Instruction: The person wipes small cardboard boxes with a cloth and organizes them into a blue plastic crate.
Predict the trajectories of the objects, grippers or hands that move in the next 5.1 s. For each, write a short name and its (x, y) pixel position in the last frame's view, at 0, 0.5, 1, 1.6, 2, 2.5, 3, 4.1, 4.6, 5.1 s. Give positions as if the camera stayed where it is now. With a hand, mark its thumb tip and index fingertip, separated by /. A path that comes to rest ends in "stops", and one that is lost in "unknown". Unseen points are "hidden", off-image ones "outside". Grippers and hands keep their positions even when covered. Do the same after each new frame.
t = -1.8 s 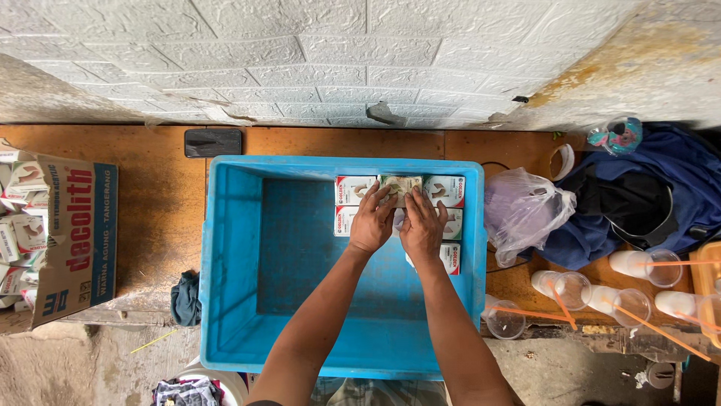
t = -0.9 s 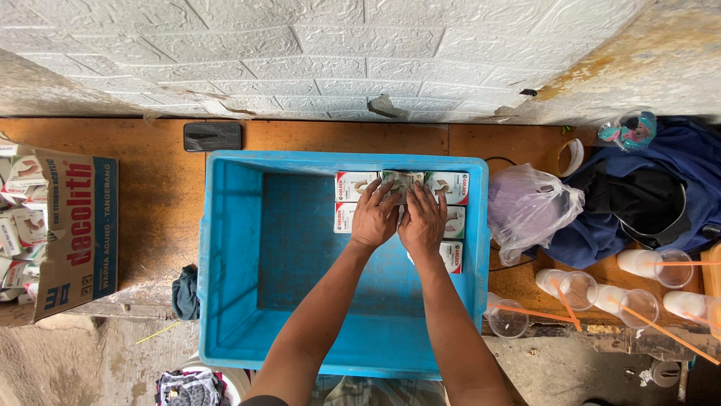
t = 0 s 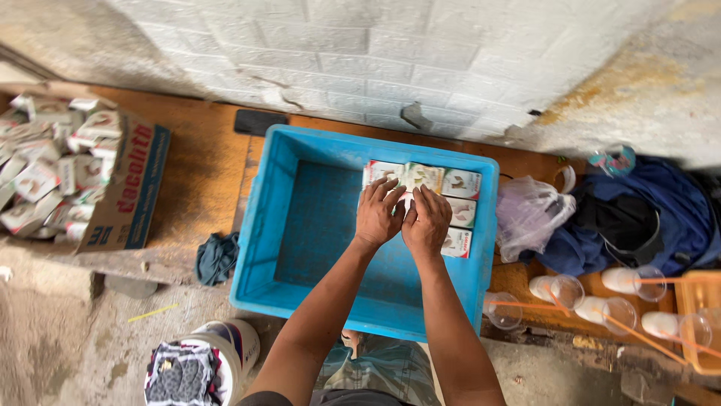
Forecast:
small white Golden cardboard box: (36, 180) (36, 180) (36, 180) (36, 180) (36, 180) (36, 180) (36, 177) (39, 166) (97, 134) (177, 162)
left hand: (401, 201)/(405, 189) (285, 220)/(279, 209) (154, 267)/(139, 259) (41, 276)/(19, 269) (16, 241)/outside (27, 208)/(4, 199) (13, 186)/outside (11, 184)/outside (67, 149)/(36, 126) (150, 172)/(137, 146)
right hand: (414, 200)/(414, 190) (291, 215)/(285, 207) (153, 259)/(146, 253) (48, 255)/(35, 247) (42, 210)/(21, 201) (38, 190)/(20, 173) (38, 176)/(21, 153) (23, 168)/(5, 142) (83, 140)/(77, 124) (161, 168)/(169, 153)

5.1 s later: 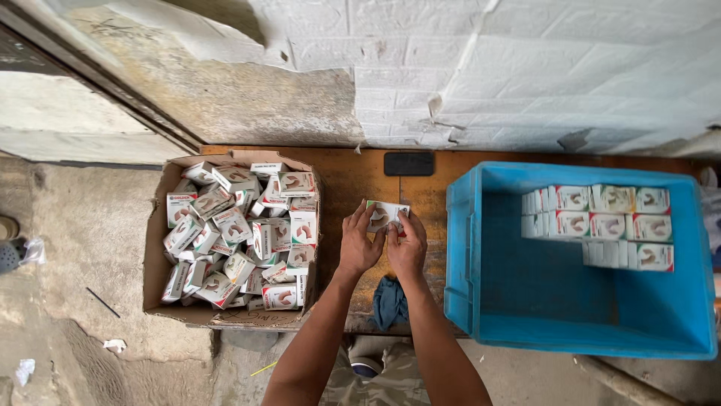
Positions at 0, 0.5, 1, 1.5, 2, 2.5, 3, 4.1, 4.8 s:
small white Golden cardboard box: (388, 217) (386, 254) (382, 264) (376, 273) (378, 275) stops
dark blue cloth: (389, 302) (389, 302) (389, 302) (395, 306) (383, 292) (398, 288) (399, 280) (400, 291) (402, 294)
left hand: (384, 231)/(374, 207) (384, 272)/(376, 241) (382, 278)/(374, 250) (373, 293)/(365, 267) (370, 295)/(367, 269) (371, 296)/(368, 272) (373, 298)/(369, 273) stops
right hand: (393, 225)/(401, 211) (389, 260)/(394, 248) (386, 268)/(390, 260) (397, 303)/(402, 297) (369, 299)/(372, 290) (373, 289)/(374, 280) (380, 281)/(383, 273) (390, 290)/(392, 285) (385, 297)/(386, 290)

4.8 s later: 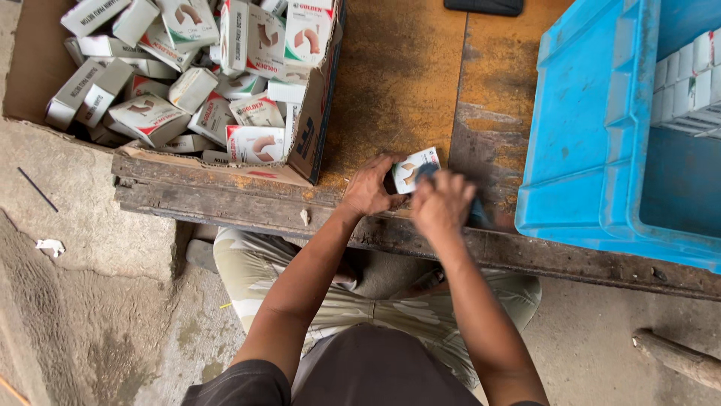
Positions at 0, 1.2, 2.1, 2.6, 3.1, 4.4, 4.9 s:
dark blue cloth: (448, 192) (450, 181) (455, 173) (456, 171) (446, 164) (442, 169) (447, 189)
left hand: (405, 198)/(405, 159) (403, 198)/(403, 158) (404, 196)/(403, 155) (403, 174)/(406, 157) (406, 178)/(409, 159) (402, 194)/(395, 143) (400, 194)/(397, 154)
right hand: (420, 193)/(422, 184) (429, 168)/(434, 162) (425, 168)/(429, 160) (445, 173)/(448, 168) (432, 169)/(435, 163) (433, 162)/(452, 147) (399, 185)/(393, 169)

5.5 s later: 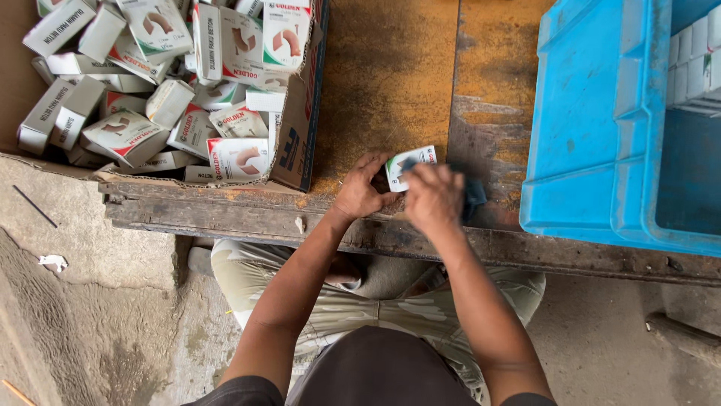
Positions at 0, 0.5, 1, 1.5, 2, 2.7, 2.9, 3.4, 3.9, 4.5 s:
dark blue cloth: (460, 192) (456, 202) (482, 212) (471, 210) (464, 200) (469, 188) (459, 181) (458, 178) (471, 177) (461, 174)
right hand: (412, 190)/(404, 177) (407, 202)/(401, 191) (437, 186)/(436, 180) (432, 183)/(432, 174) (413, 198)/(406, 180) (422, 187)/(418, 168) (416, 200)/(404, 187) (404, 190)/(391, 177) (423, 178)/(415, 166) (417, 188)/(404, 180)

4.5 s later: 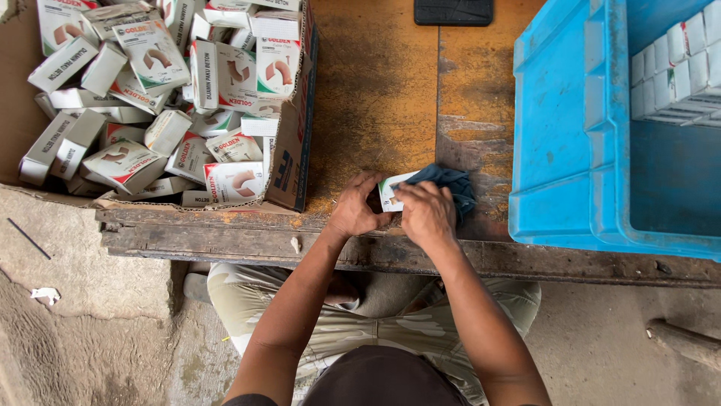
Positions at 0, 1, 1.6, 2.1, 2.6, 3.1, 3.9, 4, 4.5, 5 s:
small white Golden cardboard box: (401, 191) (400, 191) (401, 189) (404, 189) (403, 189) (402, 191) (396, 195) (392, 194) (387, 201) (398, 200)
dark blue cloth: (449, 188) (459, 198) (448, 199) (452, 200) (454, 195) (461, 206) (420, 193) (413, 190) (410, 192) (422, 188)
left hand: (390, 217)/(385, 178) (393, 216)/(389, 178) (391, 216)/(386, 178) (391, 216)/(387, 178) (391, 215)/(387, 177) (391, 216)/(385, 177) (395, 214)/(396, 189) (391, 212)/(393, 189) (385, 211)/(389, 185) (394, 206)/(394, 183)
right hand: (408, 203)/(395, 196) (411, 195)/(404, 177) (393, 202)/(387, 186) (406, 218)/(396, 207) (406, 211)/(395, 199) (415, 205)/(426, 177) (414, 196)/(414, 181) (406, 202)/(404, 188) (397, 210)/(390, 197) (407, 203)/(406, 187)

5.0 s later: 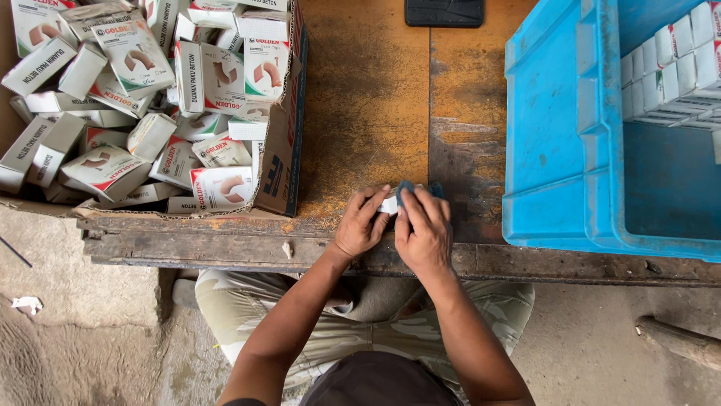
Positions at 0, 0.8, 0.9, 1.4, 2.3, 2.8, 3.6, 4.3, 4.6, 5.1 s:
small white Golden cardboard box: (393, 204) (394, 199) (395, 197) (396, 196) (398, 197) (395, 199) (405, 190) (405, 190) (403, 191) (399, 192)
dark blue cloth: (417, 193) (418, 189) (426, 205) (435, 212) (437, 209) (421, 204) (447, 217) (452, 217) (457, 213) (457, 212)
left hand: (389, 211)/(389, 187) (382, 209)/(385, 189) (382, 209)/(385, 188) (384, 209)/(387, 185) (389, 211)/(390, 187) (379, 204)/(370, 172) (395, 216)/(391, 181) (399, 227)/(391, 179) stops
right hand: (403, 208)/(400, 192) (408, 200)/(405, 189) (389, 213)/(384, 201) (402, 213)/(401, 202) (400, 210)/(395, 196) (422, 193)/(424, 179) (408, 202)/(403, 194) (401, 219)/(395, 213) (402, 214)/(395, 207) (410, 204)/(403, 198)

